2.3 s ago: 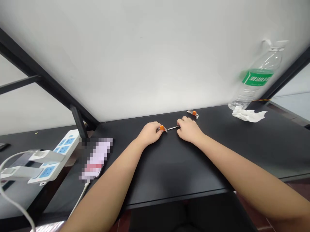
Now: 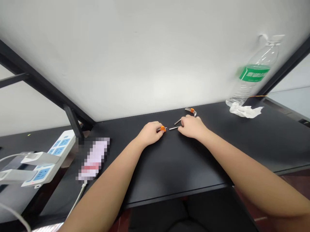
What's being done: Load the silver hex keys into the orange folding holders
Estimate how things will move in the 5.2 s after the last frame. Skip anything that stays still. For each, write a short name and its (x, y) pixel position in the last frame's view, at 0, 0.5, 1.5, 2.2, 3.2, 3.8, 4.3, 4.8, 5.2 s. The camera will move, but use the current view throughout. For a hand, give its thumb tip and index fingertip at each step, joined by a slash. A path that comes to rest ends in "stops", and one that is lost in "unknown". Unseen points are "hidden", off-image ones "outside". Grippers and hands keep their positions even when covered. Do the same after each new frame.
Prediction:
large silver hex key: hidden hidden (179, 124) (172, 128) (174, 130) (174, 130) hidden hidden hidden
large silver hex key: (178, 122) (178, 122) (178, 122) (173, 129) (176, 131) hidden hidden hidden hidden
medium silver hex key: (174, 128) (177, 130) (177, 130) (177, 130) (178, 136) (175, 132) hidden hidden hidden
small silver hex key: hidden hidden hidden hidden hidden hidden hidden (171, 131) (175, 135)
right hand: (181, 126)/(183, 127) (186, 124)/(186, 126) (185, 121)/(180, 120) (180, 131)/(177, 130) (186, 134)/(182, 133) (183, 132)/(179, 132) (172, 133)/(169, 131) (173, 132)/(171, 130) (183, 136)/(181, 134)

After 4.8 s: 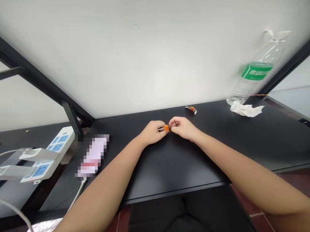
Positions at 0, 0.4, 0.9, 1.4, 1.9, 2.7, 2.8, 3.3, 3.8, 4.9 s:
small silver hex key: (170, 128) (175, 133) hidden hidden hidden hidden hidden hidden hidden hidden
right hand: (172, 130)/(170, 127) (182, 133)/(181, 131) (181, 130)/(175, 129) (169, 131)/(166, 128) (174, 128)/(172, 127) (180, 132)/(176, 130) (181, 131)/(177, 130) (169, 131)/(167, 130) (175, 129)/(173, 127) (179, 133)/(177, 131)

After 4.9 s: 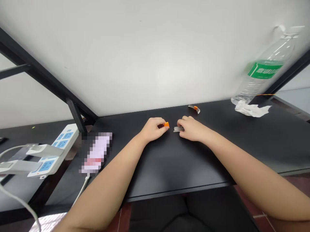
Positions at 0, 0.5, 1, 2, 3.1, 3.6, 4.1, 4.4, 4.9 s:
orange hex key holder: (167, 125) (168, 125) (167, 125) (167, 123) (164, 118) (164, 119) (168, 120) (167, 119) (166, 123)
large silver hex key: hidden hidden hidden (178, 127) (176, 118) (174, 120) (172, 122) hidden hidden
left hand: (168, 127)/(166, 130) (169, 127)/(167, 130) (169, 128)/(167, 130) (169, 126)/(167, 129) (167, 119)/(166, 121) (167, 118)/(165, 121) (171, 122)/(170, 121) (169, 121)/(169, 121) (167, 125)/(167, 126)
right hand: (183, 132)/(181, 130) (177, 132)/(179, 128) (177, 129)/(179, 127) (184, 131)/(182, 131) (185, 118)/(181, 119) (182, 120)/(177, 123) (180, 123)/(175, 123) (187, 126)/(186, 127) (188, 128)/(187, 127)

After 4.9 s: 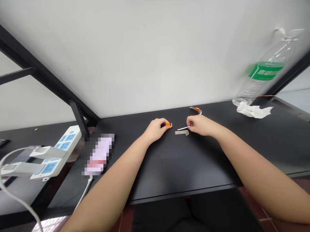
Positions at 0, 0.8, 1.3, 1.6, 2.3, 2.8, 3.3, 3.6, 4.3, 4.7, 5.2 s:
large silver hex key: (184, 128) (176, 123) (176, 123) (176, 124) hidden hidden hidden hidden hidden hidden hidden
medium silver hex key: (182, 131) (182, 131) (182, 131) (182, 131) (182, 131) (182, 131) (187, 129) (179, 124) (177, 124) hidden hidden
right hand: (190, 129)/(189, 128) (183, 121)/(180, 125) (184, 122)/(182, 127) (185, 123)/(182, 128) (179, 128)/(172, 130) (193, 129)/(191, 130) (194, 130)/(192, 128) (186, 123)/(184, 125) (183, 122)/(179, 126) (179, 127)/(175, 131) (179, 127)/(177, 131)

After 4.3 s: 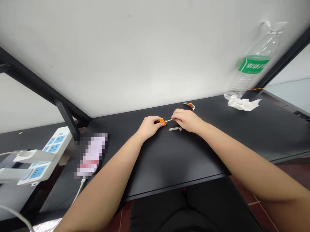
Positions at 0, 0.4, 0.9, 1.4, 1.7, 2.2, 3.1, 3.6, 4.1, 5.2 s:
medium silver hex key: (174, 128) (174, 128) (174, 128) (174, 128) (179, 124) (172, 121) hidden hidden hidden hidden
small silver hex key: hidden hidden hidden hidden (175, 129) (175, 129) (175, 129) (175, 129) (177, 125) (169, 120)
right hand: (176, 118)/(173, 122) (172, 123)/(169, 127) (172, 124)/(171, 127) (184, 126)/(183, 128) (184, 129)/(186, 128) (178, 119)/(175, 122) (172, 126)/(167, 129) (182, 128)/(181, 129) (184, 129)/(184, 128) (177, 119)/(173, 123)

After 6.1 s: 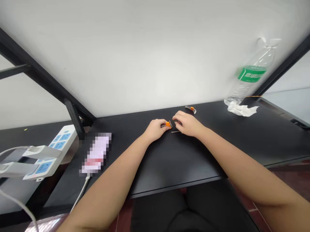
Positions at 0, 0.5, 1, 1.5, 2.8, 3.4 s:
small silver hex key: (176, 131) (176, 131) (179, 129) (174, 122) (174, 124) (172, 125)
right hand: (176, 123)/(172, 123) (179, 126)/(177, 127) (187, 133)/(187, 133) (179, 123)/(178, 125) (177, 124)/(178, 127) (170, 123)/(174, 123)

